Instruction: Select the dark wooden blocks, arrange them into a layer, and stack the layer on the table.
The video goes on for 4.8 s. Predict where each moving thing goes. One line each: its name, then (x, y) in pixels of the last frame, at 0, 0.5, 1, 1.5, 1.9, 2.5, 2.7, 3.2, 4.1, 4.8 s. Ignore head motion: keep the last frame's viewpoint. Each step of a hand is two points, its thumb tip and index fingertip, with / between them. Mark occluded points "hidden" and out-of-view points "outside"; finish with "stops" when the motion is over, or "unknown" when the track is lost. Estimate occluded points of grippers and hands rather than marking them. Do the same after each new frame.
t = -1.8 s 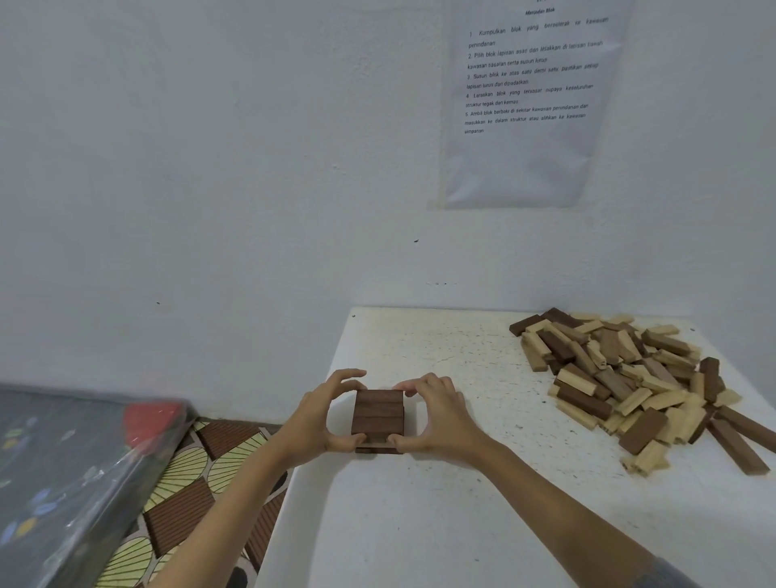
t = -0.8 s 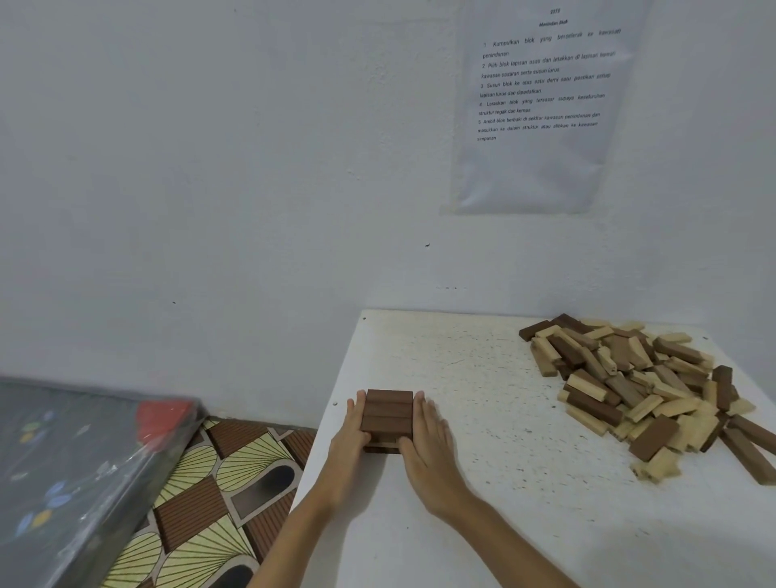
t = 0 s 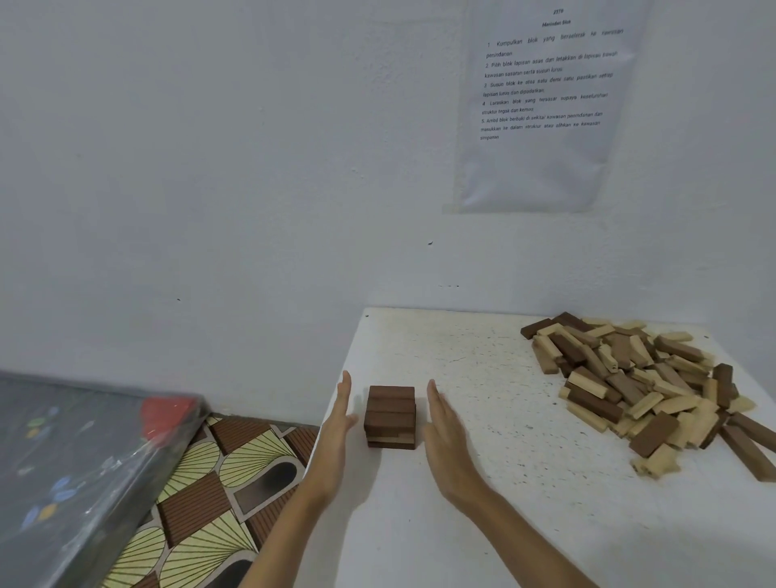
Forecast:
dark brown wooden block: (594, 404) (594, 404) (594, 404) (602, 405) (605, 410) (601, 367) (597, 340) (588, 310) (580, 317) (550, 435)
dark brown wooden block: (654, 434) (654, 434) (654, 434) (654, 434) (656, 430) (686, 407) (691, 384) (687, 359) (680, 317) (619, 441)
medium-dark brown wooden block: (679, 348) (679, 348) (679, 348) (679, 348) (679, 348) (679, 348) (679, 348) (652, 333) (635, 313) (581, 453)
left hand: (350, 397)/(347, 369) (457, 377)/(458, 341) (592, 413)/(611, 400) (606, 432)/(619, 401) (600, 438)/(611, 415) (597, 356)/(617, 352) (611, 342)/(618, 331) (601, 310)/(598, 302) (591, 315)/(583, 303) (549, 417)/(556, 399)
right hand: (425, 420)/(429, 378) (523, 386)/(511, 374) (662, 431)/(668, 412) (622, 451)/(665, 430) (620, 446)/(663, 421) (660, 406)/(673, 385) (689, 371)/(699, 356) (642, 325)/(649, 333) (639, 303)/(646, 305) (579, 422)/(581, 419)

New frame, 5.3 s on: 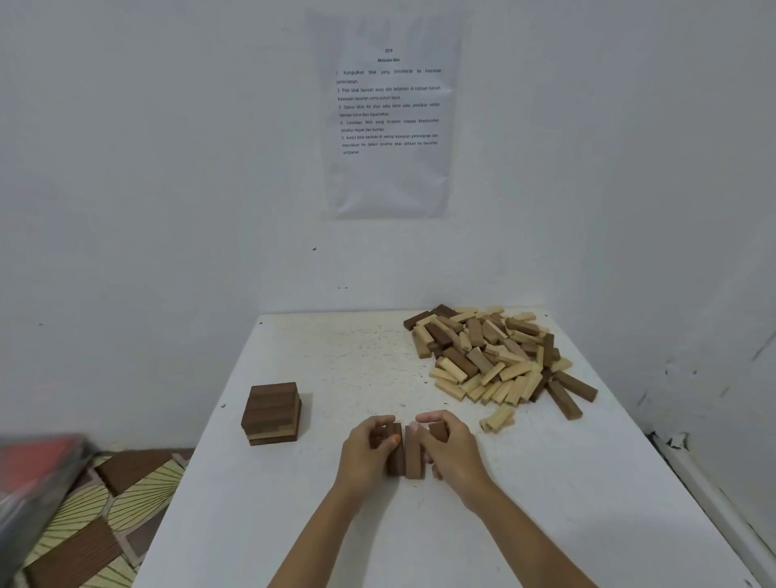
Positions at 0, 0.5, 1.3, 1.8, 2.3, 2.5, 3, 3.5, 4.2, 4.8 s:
dark brown wooden block: (395, 450) (399, 451) (404, 450) (404, 453) (403, 455) (403, 454) (403, 456) (400, 458) (320, 424) (245, 399)
dark brown wooden block: (438, 434) (438, 448) (436, 449) (435, 453) (435, 454) (436, 453) (435, 454) (432, 457) (357, 420) (279, 394)
medium-dark brown wooden block: (413, 452) (418, 451) (420, 451) (420, 454) (419, 456) (419, 456) (418, 457) (415, 459) (339, 422) (260, 396)
left hand: (394, 437)/(398, 418) (410, 470)/(397, 415) (419, 478)/(406, 405) (417, 482)/(407, 408) (417, 482)/(403, 405) (418, 483)/(401, 403) (417, 482)/(401, 405) (414, 487)/(403, 405) (332, 454)/(321, 370) (252, 425)/(247, 354)
right hand: (414, 424)/(416, 423) (431, 432)/(431, 406) (426, 477)/(426, 405) (425, 481)/(424, 408) (421, 483)/(426, 405) (421, 483)/(425, 406) (420, 486)/(425, 405) (417, 489)/(419, 410) (340, 454)/(343, 374) (257, 424)/(267, 360)

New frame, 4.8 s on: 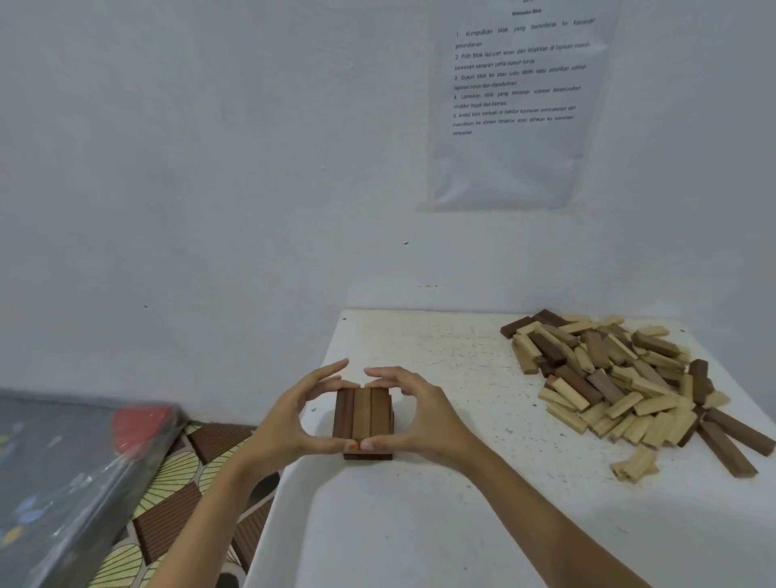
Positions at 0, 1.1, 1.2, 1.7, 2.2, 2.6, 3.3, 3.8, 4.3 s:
left hand: (353, 445)/(346, 363) (360, 443)/(358, 368) (360, 443)/(361, 369) (359, 440)/(357, 368) (359, 441)/(359, 367) (360, 440)/(360, 368) (320, 391)/(321, 380) (330, 394)/(335, 383) (330, 392)/(335, 377)
right hand: (361, 446)/(367, 372) (362, 443)/(366, 377) (361, 443)/(366, 376) (362, 443)/(367, 375) (363, 443)/(367, 374) (361, 442)/(366, 374) (395, 432)/(414, 379) (382, 403)/(379, 394) (389, 394)/(384, 387)

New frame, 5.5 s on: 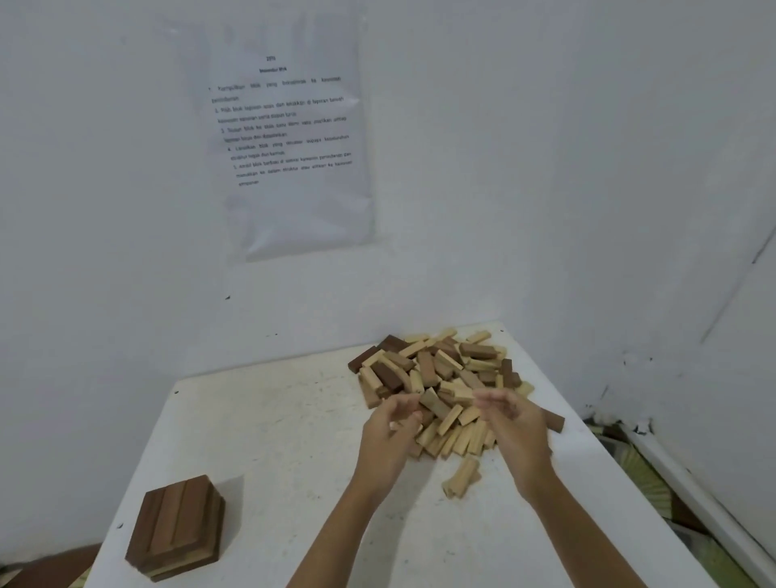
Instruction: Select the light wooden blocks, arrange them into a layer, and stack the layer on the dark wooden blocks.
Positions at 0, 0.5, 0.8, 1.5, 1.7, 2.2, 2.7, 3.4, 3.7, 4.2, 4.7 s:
light brown wooden block: (427, 369) (429, 362) (429, 363) (403, 357) (392, 367) (372, 394) (356, 498) (349, 558) (353, 560) (363, 568) (367, 557)
light brown wooden block: (470, 381) (477, 376) (469, 378) (458, 375) (454, 374) (444, 372) (425, 472) (421, 535) (402, 541) (385, 525) (373, 510)
light brown wooden block: hidden hidden hidden hidden (443, 381) (409, 381) (392, 493) (378, 548) (378, 548) (374, 546) (370, 534)
left hand: (416, 413)/(422, 397) (445, 362)/(433, 342) (436, 362)/(427, 343) (396, 334)/(405, 342) (388, 345)/(399, 351) (367, 367)/(371, 365) (357, 469)/(352, 455) (327, 540)/(332, 507) (339, 555)/(346, 511) (367, 553)/(351, 503) (370, 576)/(322, 498)
right hand: (479, 403)/(473, 397) (466, 358)/(470, 359) (461, 368)/(463, 354) (435, 364)/(445, 359) (439, 371)/(447, 365) (409, 366)/(415, 360) (393, 464)/(388, 459) (413, 497)/(401, 479) (393, 514)/(402, 493) outside/(377, 503) (386, 567)/(412, 485)

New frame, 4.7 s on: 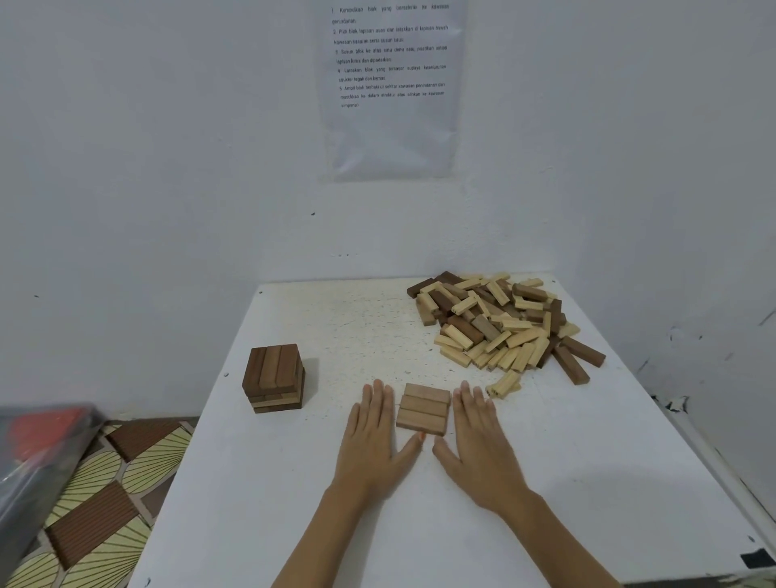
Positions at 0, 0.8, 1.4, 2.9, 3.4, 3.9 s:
left hand: (424, 431)/(386, 377) (415, 431)/(397, 379) (416, 435)/(397, 373) (419, 431)/(397, 378) (419, 433)/(419, 386) (419, 426)/(414, 412)
right hand: (435, 431)/(460, 382) (443, 419)/(459, 396) (440, 425)/(449, 379) (439, 432)/(457, 398) (440, 429)/(437, 391) (437, 429)/(435, 396)

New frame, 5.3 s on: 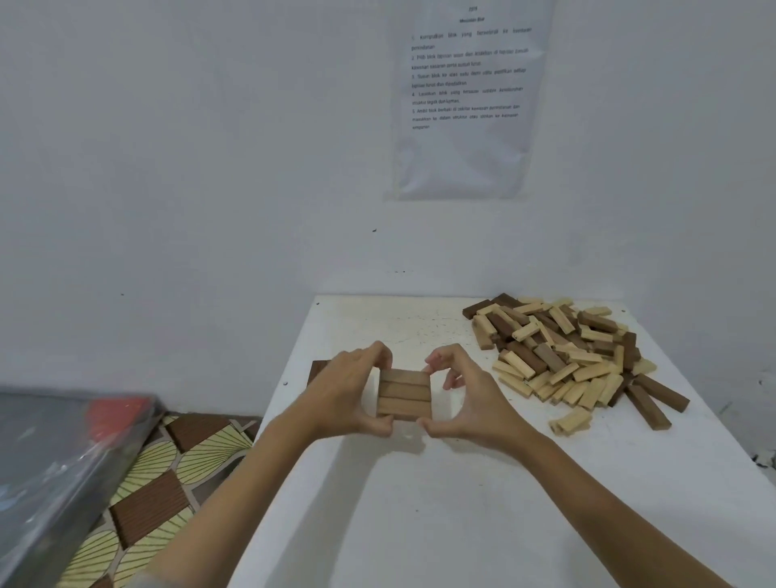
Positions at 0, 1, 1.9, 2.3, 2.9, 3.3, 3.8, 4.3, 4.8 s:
light brown wooden block: (404, 409) (326, 385) stops
light brown wooden block: (405, 377) (330, 358) stops
light brown wooden block: (405, 392) (328, 370) stops
left hand: (392, 420)/(386, 374) (317, 400)/(311, 361) (318, 390)/(302, 331) (315, 394)/(304, 350) (308, 387)/(307, 353) (306, 388)/(304, 354) (283, 366)/(286, 346) (289, 366)/(306, 356) (296, 362)/(313, 354)
right hand: (418, 424)/(427, 365) (337, 394)/(346, 339) (344, 407)/(352, 342) (339, 398)/(364, 345) (342, 390)/(362, 353) (342, 390)/(362, 352) (361, 371)/(368, 350) (356, 357)/(337, 366) (358, 363)/(339, 369)

